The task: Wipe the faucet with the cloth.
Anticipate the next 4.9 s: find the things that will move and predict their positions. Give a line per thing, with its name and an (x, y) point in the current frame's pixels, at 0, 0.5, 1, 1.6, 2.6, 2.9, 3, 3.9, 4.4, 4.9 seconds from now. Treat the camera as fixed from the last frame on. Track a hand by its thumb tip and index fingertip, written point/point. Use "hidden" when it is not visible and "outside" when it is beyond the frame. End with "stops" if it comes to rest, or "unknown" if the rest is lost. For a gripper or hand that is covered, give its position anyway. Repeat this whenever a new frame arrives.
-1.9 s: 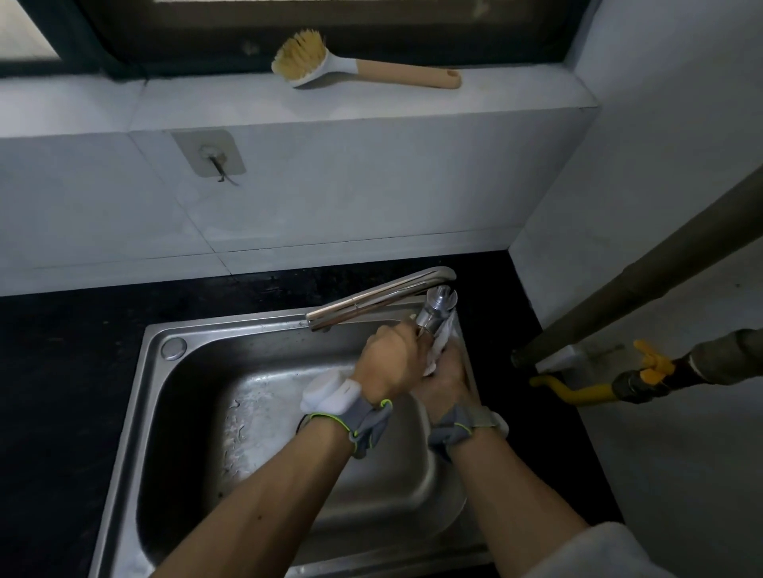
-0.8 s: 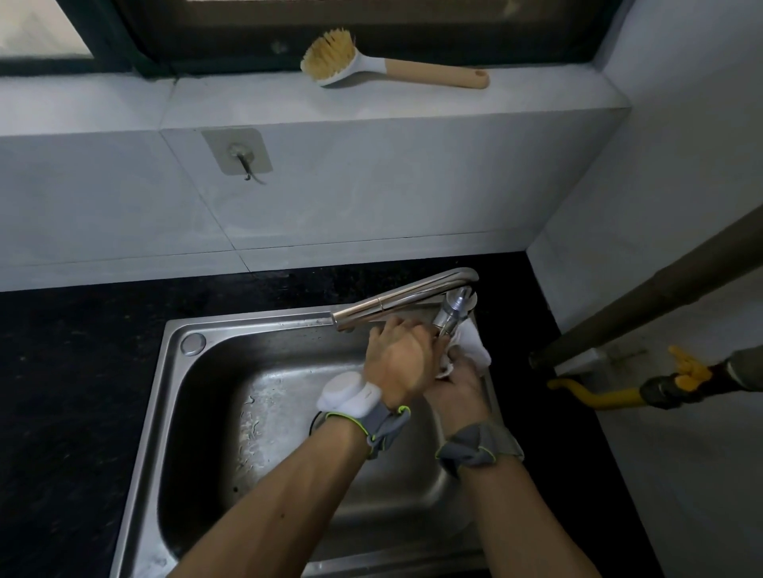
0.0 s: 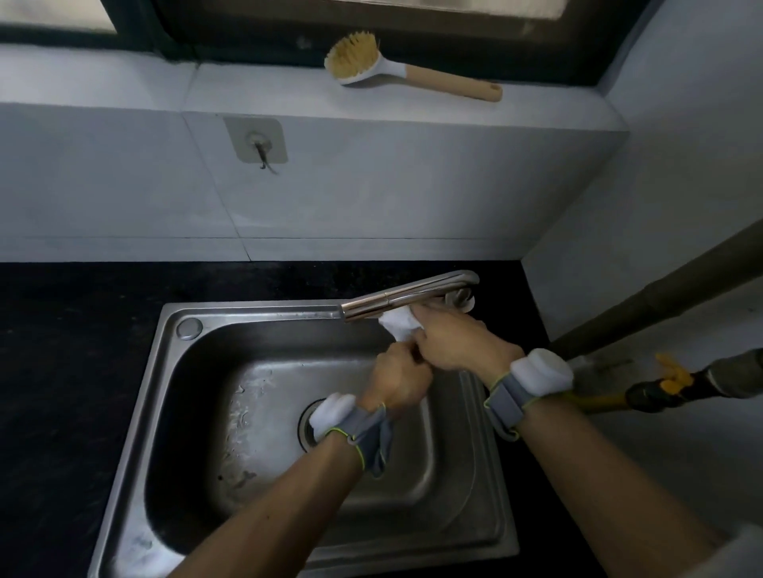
white cloth: (402, 322) (392, 343) (398, 338) (389, 346) (493, 341) (476, 296) (470, 295) (485, 318) (460, 258) (375, 274)
left hand: (429, 362)/(428, 359) (438, 367)/(444, 357) (444, 375)/(454, 356) (446, 359)/(450, 347) (446, 334)/(433, 331) (447, 335)/(430, 337) (448, 332)/(429, 339) (443, 335)/(430, 338) (450, 319)/(447, 320) (389, 301)/(360, 294)
right hand: (415, 330)/(409, 312) (409, 327)/(408, 333) (420, 342)/(424, 345) (401, 321)/(408, 332) (502, 342)/(500, 348) (473, 290)/(463, 293) (467, 285)/(455, 283) (479, 313)/(470, 318) (465, 242)/(459, 254) (378, 259)/(385, 276)

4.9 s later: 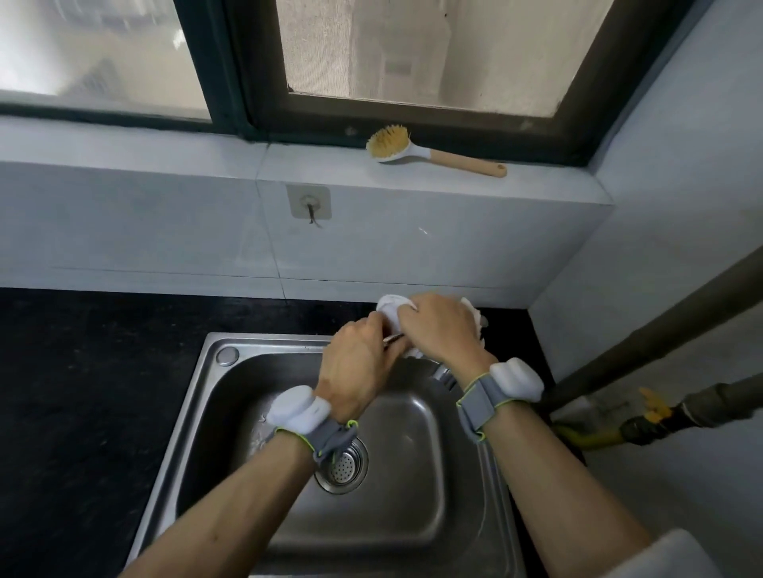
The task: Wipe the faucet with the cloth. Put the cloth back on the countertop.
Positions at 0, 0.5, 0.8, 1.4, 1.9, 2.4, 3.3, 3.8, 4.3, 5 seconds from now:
white cloth: (399, 312) (385, 335) (401, 328) (494, 307) (466, 343) (431, 354) (400, 351) (428, 368) (451, 361) (393, 325)
left hand: (411, 335)/(386, 329) (385, 355)/(367, 322) (403, 362)/(377, 329) (401, 357)/(390, 350) (403, 359)/(392, 349) (396, 355)/(381, 339) (393, 358)/(387, 329) (396, 360)/(395, 338) (395, 361)/(393, 343) (370, 289)/(378, 305)
right hand: (403, 299)/(407, 314) (379, 346)/(377, 338) (409, 335)/(412, 336) (486, 315)/(483, 310) (461, 340)/(466, 324) (423, 359)/(428, 338) (402, 342)/(383, 328) (410, 372)/(416, 359) (452, 353)/(447, 354) (400, 308)/(377, 303)

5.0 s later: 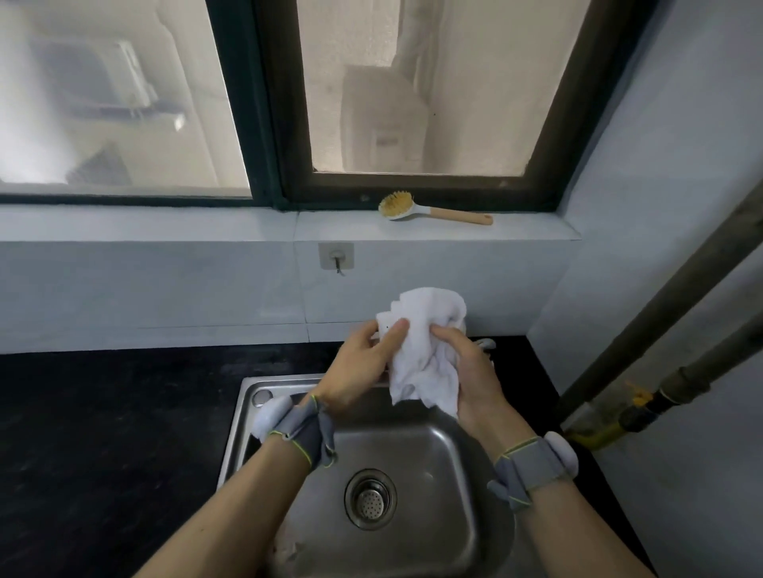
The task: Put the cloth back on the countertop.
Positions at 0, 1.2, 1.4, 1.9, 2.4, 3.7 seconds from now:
white cloth: (423, 347) (321, 357) (323, 359) (303, 375) (300, 389) (164, 450)
left hand: (404, 318)/(408, 333) (281, 303)/(302, 312) (287, 305)/(302, 319) (272, 375)/(289, 338) (276, 329)/(293, 347) (122, 426)/(106, 414)
right hand: (428, 331)/(407, 331) (388, 320)/(356, 333) (350, 337)/(354, 339) (353, 339)/(331, 331) (340, 331)/(340, 342) (184, 437)/(212, 407)

